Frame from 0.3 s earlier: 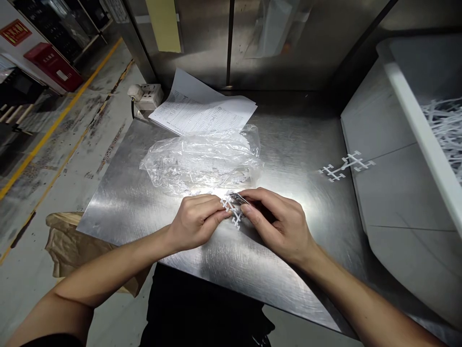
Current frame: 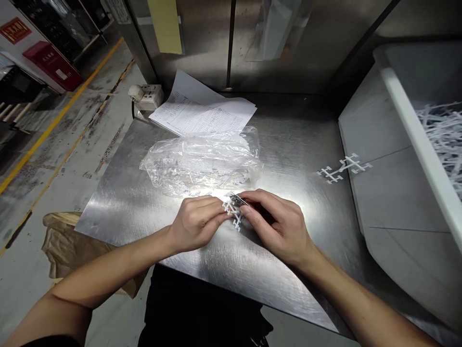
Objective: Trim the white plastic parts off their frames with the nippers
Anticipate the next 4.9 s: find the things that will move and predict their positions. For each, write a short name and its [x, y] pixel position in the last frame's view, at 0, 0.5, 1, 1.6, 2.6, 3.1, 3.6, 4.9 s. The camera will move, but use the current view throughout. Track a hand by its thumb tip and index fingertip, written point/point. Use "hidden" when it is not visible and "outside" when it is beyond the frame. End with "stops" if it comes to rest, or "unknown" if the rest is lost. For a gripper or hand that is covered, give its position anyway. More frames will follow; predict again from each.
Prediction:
small metal nippers: [238, 200] [236, 200] [239, 198] [237, 206] [237, 206] [236, 202] [248, 190] [237, 209]
white plastic branched frame: [232, 212] [234, 212] [234, 210] [233, 213] [234, 214] [236, 212] [231, 205] [220, 199]
left hand: [231, 213]/[232, 217] [232, 213]/[231, 219] [233, 211]/[232, 218] [232, 212]/[233, 217] [231, 212]/[228, 221] [233, 212]/[231, 219] [227, 211]/[232, 211] [219, 201]/[217, 216]
right hand: [242, 205]/[236, 199] [240, 203]/[235, 202] [242, 200]/[236, 202] [239, 211]/[234, 208] [240, 211]/[234, 209] [237, 202]/[236, 208] [253, 195]/[247, 189] [242, 214]/[237, 209]

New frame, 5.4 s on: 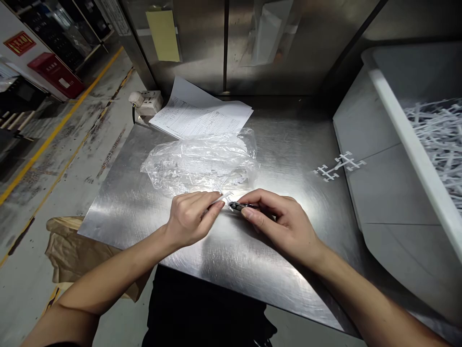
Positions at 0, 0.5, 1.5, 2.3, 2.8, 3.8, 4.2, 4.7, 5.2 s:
small metal nippers: [237, 206] [235, 204] [234, 203] [239, 199] [237, 205] [235, 200] [239, 194] [237, 196] [237, 198]
white plastic branched frame: [224, 199] [222, 198] [223, 199] [225, 200] [223, 202] [223, 200] [227, 202] [232, 209] [232, 210]
left hand: [221, 202]/[222, 202] [216, 201]/[218, 204] [217, 202]/[217, 206] [215, 204]/[216, 210] [215, 204]/[216, 211] [215, 203]/[214, 212] [220, 206]/[222, 211] [225, 214]/[230, 215] [225, 215]/[226, 221]
right hand: [240, 207]/[236, 207] [238, 203]/[236, 208] [236, 201]/[236, 211] [244, 201]/[239, 201] [241, 208]/[237, 204] [239, 201]/[235, 202] [245, 196]/[240, 196] [241, 200]/[236, 196] [241, 202]/[237, 198]

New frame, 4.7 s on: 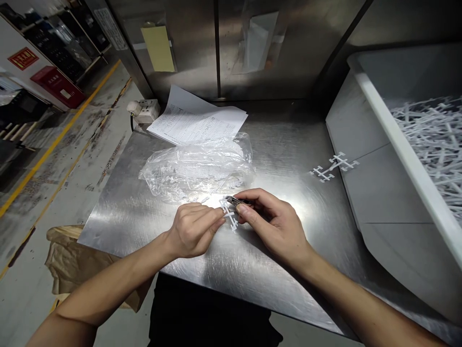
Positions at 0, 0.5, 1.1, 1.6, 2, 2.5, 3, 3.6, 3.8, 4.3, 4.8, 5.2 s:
small metal nippers: [234, 200] [233, 202] [234, 204] [233, 204] [230, 205] [233, 202] [228, 210] [228, 208] [229, 208] [230, 207] [241, 196] [236, 205]
white plastic branched frame: [229, 213] [229, 214] [230, 216] [230, 217] [229, 216] [228, 214] [230, 220] [233, 218] [233, 218] [233, 218] [215, 203] [219, 206]
left hand: [222, 219]/[227, 219] [223, 219]/[224, 225] [224, 221]/[228, 223] [224, 221]/[227, 225] [226, 221]/[222, 227] [224, 218]/[222, 225] [224, 219]/[221, 227] [226, 217]/[221, 229] [224, 218]/[220, 232] [228, 219]/[224, 226] [209, 205]/[219, 208] [214, 207]/[218, 217]
right hand: [238, 204]/[233, 200] [237, 206]/[233, 202] [238, 208]/[233, 203] [237, 206]/[232, 202] [234, 204]/[231, 205] [237, 206]/[232, 204] [233, 211]/[228, 209] [232, 209]/[229, 210] [230, 210]/[232, 214] [233, 206]/[233, 210] [244, 199]/[242, 196] [240, 207]/[237, 204]

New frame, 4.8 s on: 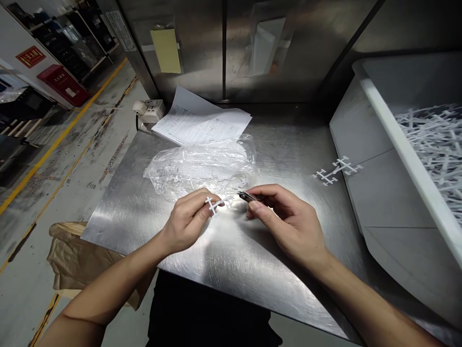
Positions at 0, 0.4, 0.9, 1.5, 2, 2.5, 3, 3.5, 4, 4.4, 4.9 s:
small metal nippers: [245, 197] [240, 206] [239, 207] [237, 203] [235, 209] [234, 210] [258, 190] [269, 182] [265, 184] [283, 177] [283, 174]
white plastic branched frame: [219, 202] [223, 205] [223, 209] [225, 204] [223, 205] [224, 206] [225, 205] [125, 218] hidden hidden hidden
left hand: [214, 204]/[223, 208] [218, 207]/[221, 217] [220, 209]/[213, 225] [219, 204]/[218, 214] [218, 204]/[218, 212] [217, 205]/[220, 210] [217, 206]/[220, 211] [123, 226]/[122, 221] [131, 261]/[129, 246] [252, 240]/[247, 233] [258, 230]/[252, 230]
right hand: [248, 199]/[246, 196] [244, 208]/[241, 205] [242, 208]/[239, 206] [239, 204]/[238, 208] [238, 209]/[236, 209] [237, 209]/[237, 215] [263, 190]/[259, 197] [274, 186]/[271, 192] [268, 185]/[267, 192] [290, 175]/[283, 184] [290, 175]/[281, 183]

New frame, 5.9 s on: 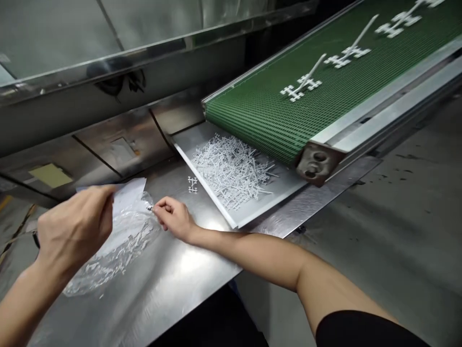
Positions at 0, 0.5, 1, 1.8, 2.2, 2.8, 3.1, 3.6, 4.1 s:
small metal nippers: [150, 207] [148, 212] [147, 215] [149, 219] [147, 232] [142, 241] [143, 243] [146, 242] [141, 248]
white plastic branched frame: [301, 87] [301, 87] [225, 108] [137, 246] [140, 248] [145, 252] [146, 253] [149, 251] [151, 255]
left hand: [113, 198]/[119, 188] [320, 67]/[325, 74] [213, 120]/[205, 130] [127, 253]/[132, 253] [135, 253]/[137, 257] [140, 257]/[144, 258] [141, 257]/[145, 260] stops
right hand: [153, 208]/[155, 212] [150, 212]/[152, 214] [145, 219]/[151, 215] [147, 223]/[152, 218] [146, 233]/[148, 232] [143, 242]/[142, 241] [144, 242]/[142, 243] [146, 240]/[149, 244] [143, 247]/[143, 248]

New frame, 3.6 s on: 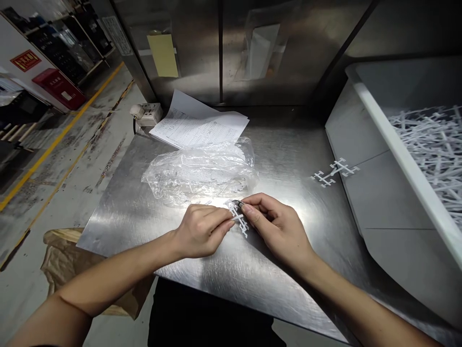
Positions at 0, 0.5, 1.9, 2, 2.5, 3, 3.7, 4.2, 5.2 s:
small metal nippers: [238, 204] [237, 212] [235, 212] [235, 211] [248, 199] [241, 206] [240, 203] [243, 202] [237, 208]
white plastic branched frame: [238, 218] [239, 224] [239, 225] [239, 224] [222, 201] [225, 204] [226, 203] [228, 202] [226, 206]
left hand: [232, 220]/[230, 225] [231, 220]/[230, 226] [235, 224]/[232, 231] [235, 224]/[231, 231] [220, 204]/[220, 213] [223, 206]/[222, 215] [223, 204]/[222, 209] [221, 203]/[223, 207] [221, 206]/[221, 211]
right hand: [242, 204]/[239, 208] [243, 215]/[238, 213] [238, 212]/[237, 219] [237, 211]/[237, 219] [253, 202]/[249, 201] [246, 208]/[241, 206] [244, 204]/[240, 204] [246, 203]/[243, 205] [240, 209]/[239, 212]

